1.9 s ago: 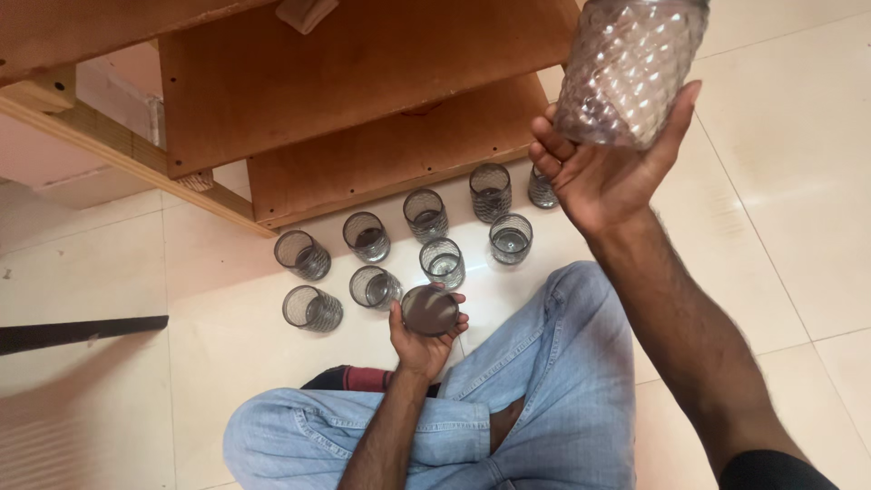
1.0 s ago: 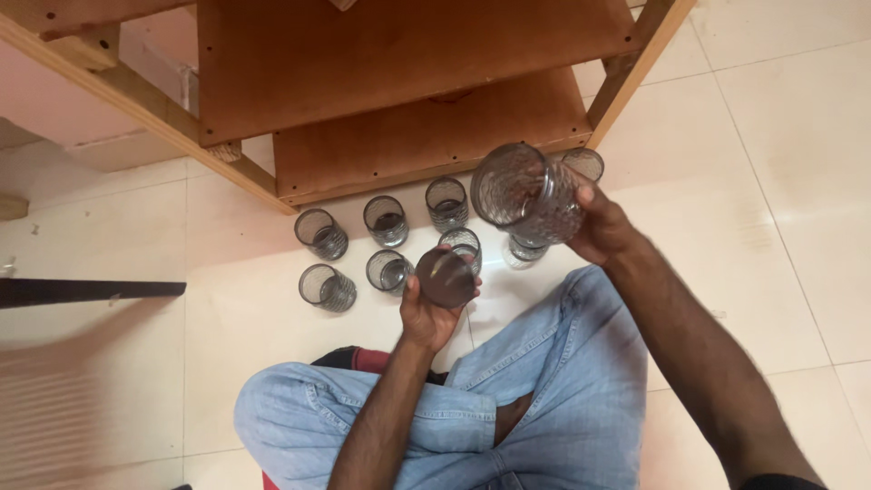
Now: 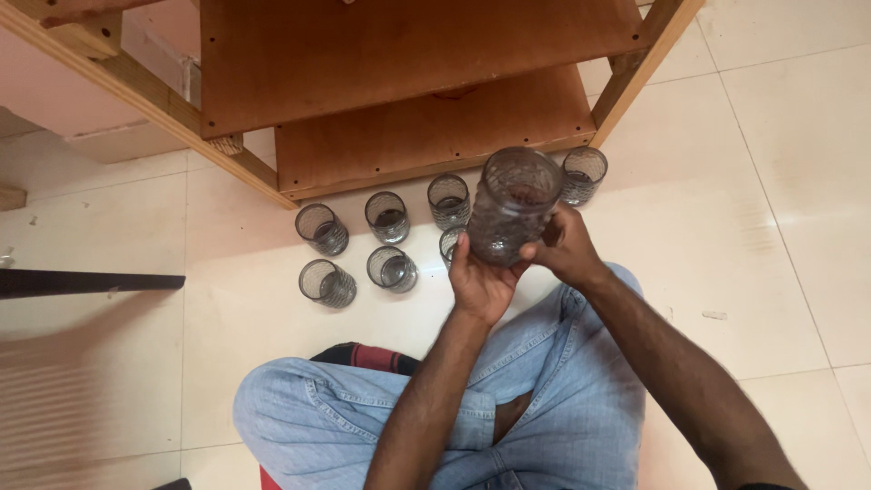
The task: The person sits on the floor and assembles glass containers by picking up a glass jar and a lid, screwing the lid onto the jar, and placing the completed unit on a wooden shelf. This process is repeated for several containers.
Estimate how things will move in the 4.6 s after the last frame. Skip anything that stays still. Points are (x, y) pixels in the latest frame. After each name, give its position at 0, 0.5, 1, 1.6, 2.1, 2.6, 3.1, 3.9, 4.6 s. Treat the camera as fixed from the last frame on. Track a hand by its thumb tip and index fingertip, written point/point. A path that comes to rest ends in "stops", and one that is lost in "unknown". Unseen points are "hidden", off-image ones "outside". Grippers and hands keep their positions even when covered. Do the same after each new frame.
large textured glass jar: (512, 206) (522, 225) (546, 225) (606, 203) (645, 199) (604, 211) (596, 215) (596, 226) (596, 226)
left hand: (458, 235)/(494, 214) (469, 240)/(503, 218) (490, 230)/(533, 211) (526, 212)/(582, 214) (446, 281)/(470, 284) (443, 342)/(442, 333) (458, 351)/(456, 336) (464, 353)/(459, 336) (473, 370)/(465, 342)
right hand: (528, 250)/(516, 200) (515, 285)/(541, 185) (524, 276)/(577, 178) (570, 253)/(625, 169) (611, 233)/(659, 189) (582, 244)/(618, 202) (575, 243)/(609, 200) (608, 256)/(656, 225) (522, 339)/(527, 313)

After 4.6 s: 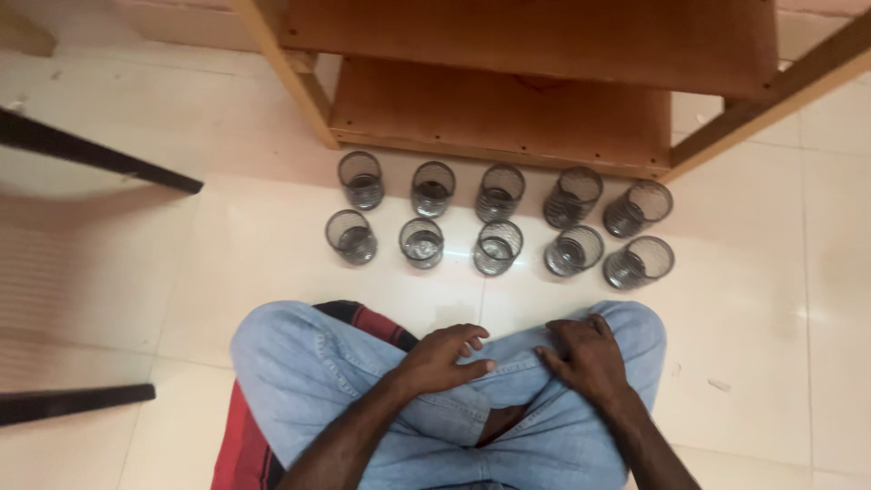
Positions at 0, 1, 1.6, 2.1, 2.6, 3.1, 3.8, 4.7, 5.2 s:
left hand: (491, 369)/(485, 338) (486, 380)/(489, 339) (467, 346)/(459, 317) (457, 334)/(447, 311) (429, 299)/(415, 276) (373, 193)/(332, 148) (370, 204)/(343, 142) (369, 209)/(361, 165) (369, 202)/(360, 157)
right hand: (541, 352)/(552, 328) (499, 352)/(505, 324) (498, 353)/(504, 324) (496, 351)/(504, 322) (495, 351)/(503, 323) (497, 353)/(505, 325) (491, 352)/(501, 327) stops

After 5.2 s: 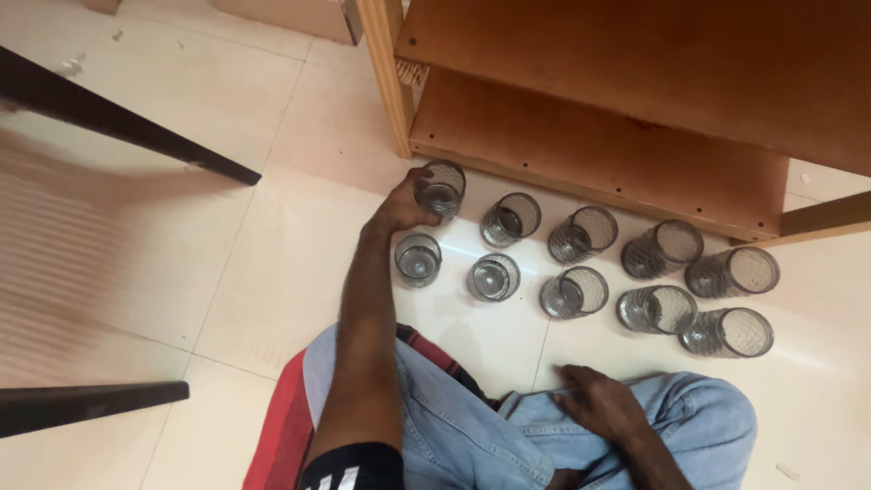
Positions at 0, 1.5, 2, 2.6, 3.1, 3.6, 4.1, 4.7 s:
small textured glass jar: (440, 189) (542, 267) (529, 273) (543, 270) (548, 272) (550, 274) (548, 274) (544, 280)
dark round lid: hidden (609, 293) (624, 270) (651, 265) (663, 238) (744, 242) (709, 237) (615, 279)
left hand: (439, 223)/(432, 173) (536, 322)/(540, 238) (529, 320)/(532, 236) (524, 319)/(521, 231) (524, 316)/(521, 231) (523, 316)/(521, 234) stops
right hand: (557, 400)/(562, 369) (660, 303)/(593, 262) (698, 277)/(626, 231) (718, 294)/(637, 218) (632, 294)/(690, 180) (662, 253)/(856, 255) (821, 224)/(673, 204) (607, 333)/(625, 216)

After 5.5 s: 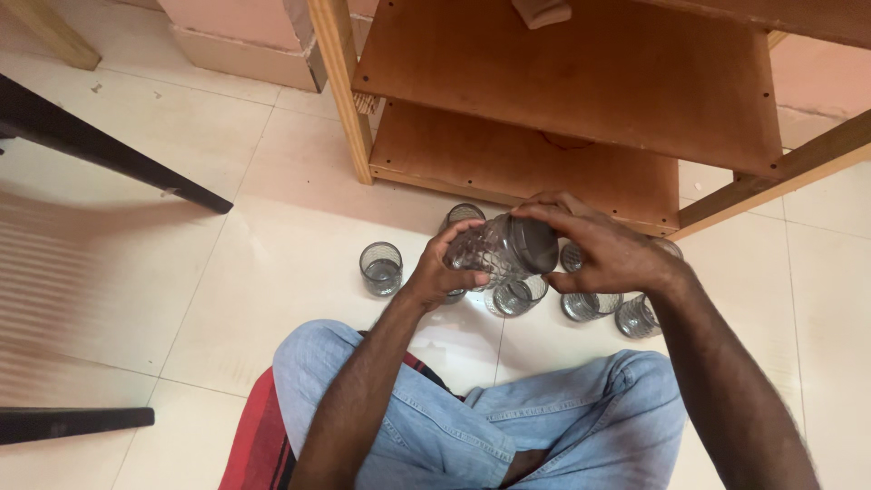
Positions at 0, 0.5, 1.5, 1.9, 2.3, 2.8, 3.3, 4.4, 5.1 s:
small textured glass jar: (493, 252) (491, 253) (492, 255) (496, 262) (495, 266) (492, 267) (491, 269) (493, 263) (496, 263)
left hand: (485, 279)/(483, 225) (481, 278)/(484, 229) (478, 277)/(491, 235) (474, 266)/(493, 239) (476, 268)/(496, 245) (468, 252)/(503, 247) (462, 250)/(500, 246) (464, 249)/(493, 233) (464, 251)/(496, 237)
right hand: (550, 283)/(513, 212) (556, 284)/(516, 221) (518, 273)/(535, 212) (546, 292)/(511, 215) (547, 298)/(511, 230) (557, 293)/(511, 252) (538, 327)/(501, 226) (547, 293)/(501, 223) (523, 290)/(522, 208)

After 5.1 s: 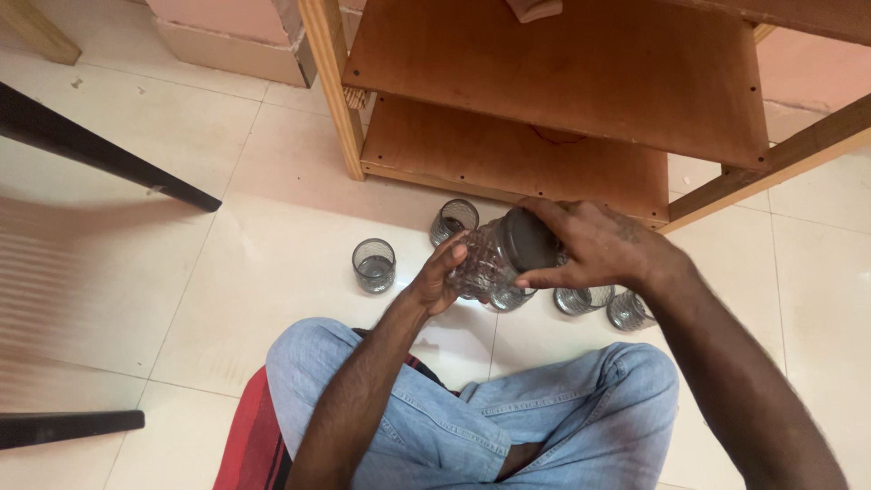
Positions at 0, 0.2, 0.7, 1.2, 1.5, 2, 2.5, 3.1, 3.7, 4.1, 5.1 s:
left hand: (460, 248)/(491, 233) (460, 246)/(489, 230) (453, 245)/(491, 227) (452, 246)/(493, 234) (455, 249)/(492, 232) (456, 249)/(491, 226) (459, 250)/(490, 231) (464, 250)/(491, 235) (460, 253)/(493, 233) (473, 270)/(482, 239) (471, 257)/(492, 240)
right hand: (520, 286)/(518, 204) (507, 267)/(534, 215) (550, 287)/(499, 209) (537, 287)/(504, 204) (533, 291)/(510, 204) (501, 279)/(531, 205) (528, 297)/(494, 221) (524, 297)/(503, 210) (519, 296)/(500, 212) (509, 275)/(527, 213) (545, 302)/(506, 218)

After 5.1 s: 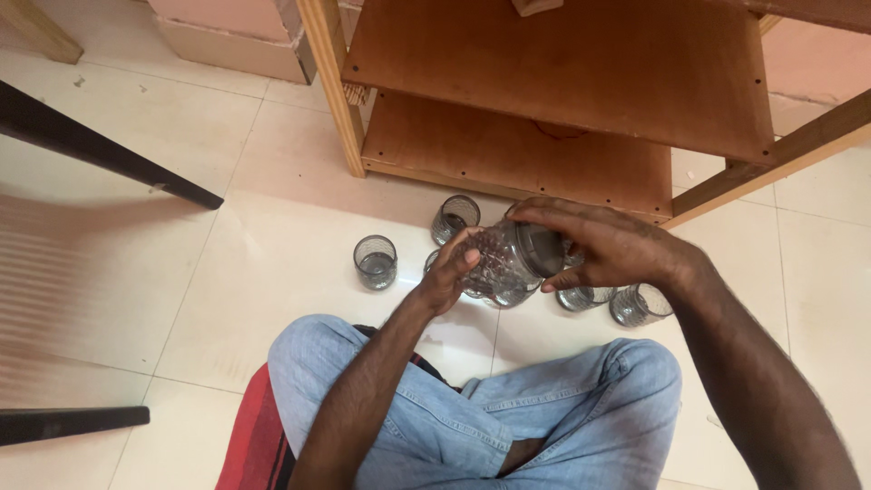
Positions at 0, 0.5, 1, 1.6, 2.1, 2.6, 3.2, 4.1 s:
small textured glass jar: (498, 259) (498, 256) (494, 257) (492, 263) (491, 260) (486, 255) (472, 242) (543, 20)
dark round lid: (542, 248) (540, 245) (534, 242) (534, 249) (537, 250) (529, 243) (484, 216) outside
left hand: (473, 251)/(494, 235) (473, 259)/(490, 236) (465, 253)/(492, 233) (467, 250)/(496, 237) (461, 246)/(490, 230) (456, 245)/(480, 229) (420, 235)/(474, 229) (528, 324)/(521, 291)
right hand: (548, 297)/(508, 212) (530, 294)/(516, 205) (533, 295)/(520, 192) (538, 300)/(507, 208) (531, 296)/(513, 217) (518, 281)/(510, 212) (478, 284)/(505, 189) (508, 76)/outside

